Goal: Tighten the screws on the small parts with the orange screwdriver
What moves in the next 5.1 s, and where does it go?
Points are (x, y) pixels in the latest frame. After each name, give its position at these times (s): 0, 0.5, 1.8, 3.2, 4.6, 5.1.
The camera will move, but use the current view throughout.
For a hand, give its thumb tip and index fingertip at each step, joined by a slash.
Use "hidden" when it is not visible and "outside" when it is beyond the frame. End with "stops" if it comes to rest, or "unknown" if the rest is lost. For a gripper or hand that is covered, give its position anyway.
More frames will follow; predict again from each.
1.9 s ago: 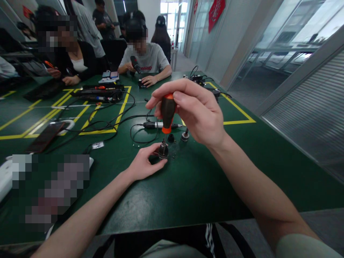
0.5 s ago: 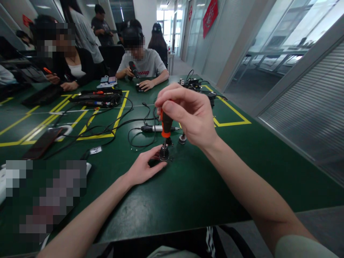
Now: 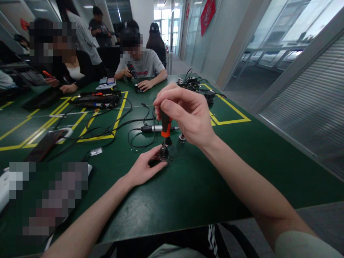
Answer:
small black cylindrical part: (164, 154) (163, 154) (163, 155) (171, 149) stops
right hand: (158, 102)/(152, 107) (160, 104)/(152, 109) (158, 103)/(158, 105) (163, 96)/(150, 105) (163, 97)/(146, 103) (162, 102)/(145, 101)

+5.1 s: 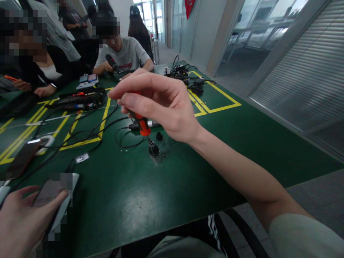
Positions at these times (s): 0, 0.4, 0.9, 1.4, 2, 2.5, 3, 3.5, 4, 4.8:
orange and black screwdriver: (142, 123) (142, 124) (142, 127) (140, 125) (134, 120) (139, 121) (141, 114) (145, 113) (145, 108) (145, 106)
small black cylindrical part: (154, 151) (154, 151) (155, 155) (151, 152) (143, 150) (145, 151) (146, 150) (137, 150) (134, 143) (143, 139)
right hand: (112, 96)/(108, 97) (116, 97)/(110, 98) (110, 105)/(109, 102) (113, 98)/(113, 96) (124, 90)/(124, 97) (131, 80)/(132, 103) (132, 74)/(140, 96) (134, 64)/(136, 102) (141, 48)/(140, 106) (141, 61)/(138, 113)

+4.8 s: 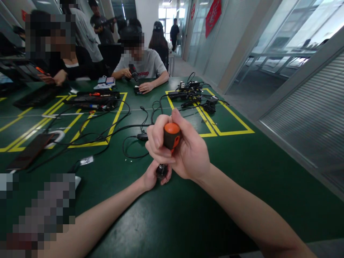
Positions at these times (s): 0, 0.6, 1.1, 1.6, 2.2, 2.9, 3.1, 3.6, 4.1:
orange and black screwdriver: (171, 140) (170, 135) (167, 151) (166, 138) (171, 146) (169, 145) (167, 147) (167, 147) (169, 149)
right hand: (176, 98)/(161, 143) (178, 120)/(157, 141) (177, 118)/(155, 144) (168, 103)/(156, 131) (178, 116)/(165, 138) (172, 103)/(160, 146) (170, 109)/(159, 142) (170, 103)/(160, 146) (169, 103)/(166, 156)

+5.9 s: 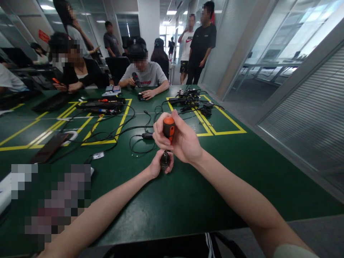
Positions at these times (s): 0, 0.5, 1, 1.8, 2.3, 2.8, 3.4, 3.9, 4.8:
right hand: (170, 99)/(162, 130) (167, 97)/(161, 124) (169, 97)/(161, 125) (175, 95)/(169, 126) (170, 97)/(166, 125) (169, 100)/(166, 125) (168, 99)/(169, 128) (168, 98)/(167, 128) (168, 98)/(165, 128)

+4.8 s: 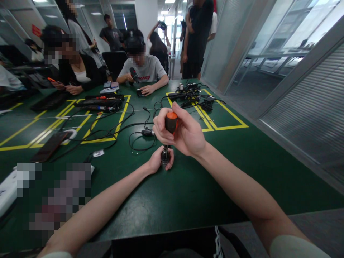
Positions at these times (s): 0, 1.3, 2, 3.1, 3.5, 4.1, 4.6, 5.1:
right hand: (165, 93)/(163, 126) (167, 103)/(164, 124) (167, 95)/(160, 121) (171, 102)/(161, 122) (173, 101)/(160, 122) (171, 94)/(162, 125) (170, 93)/(163, 127) (169, 96)/(162, 129)

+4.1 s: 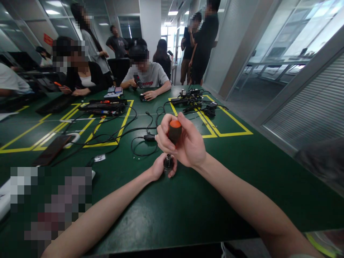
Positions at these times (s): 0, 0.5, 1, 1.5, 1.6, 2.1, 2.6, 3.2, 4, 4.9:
right hand: (177, 101)/(168, 132) (176, 100)/(168, 133) (176, 104)/(167, 136) (176, 104)/(168, 138) (177, 103)/(168, 139) (176, 104)/(168, 137) (175, 109)/(166, 135) (174, 106)/(167, 135) (179, 104)/(166, 130) (174, 136)/(166, 133)

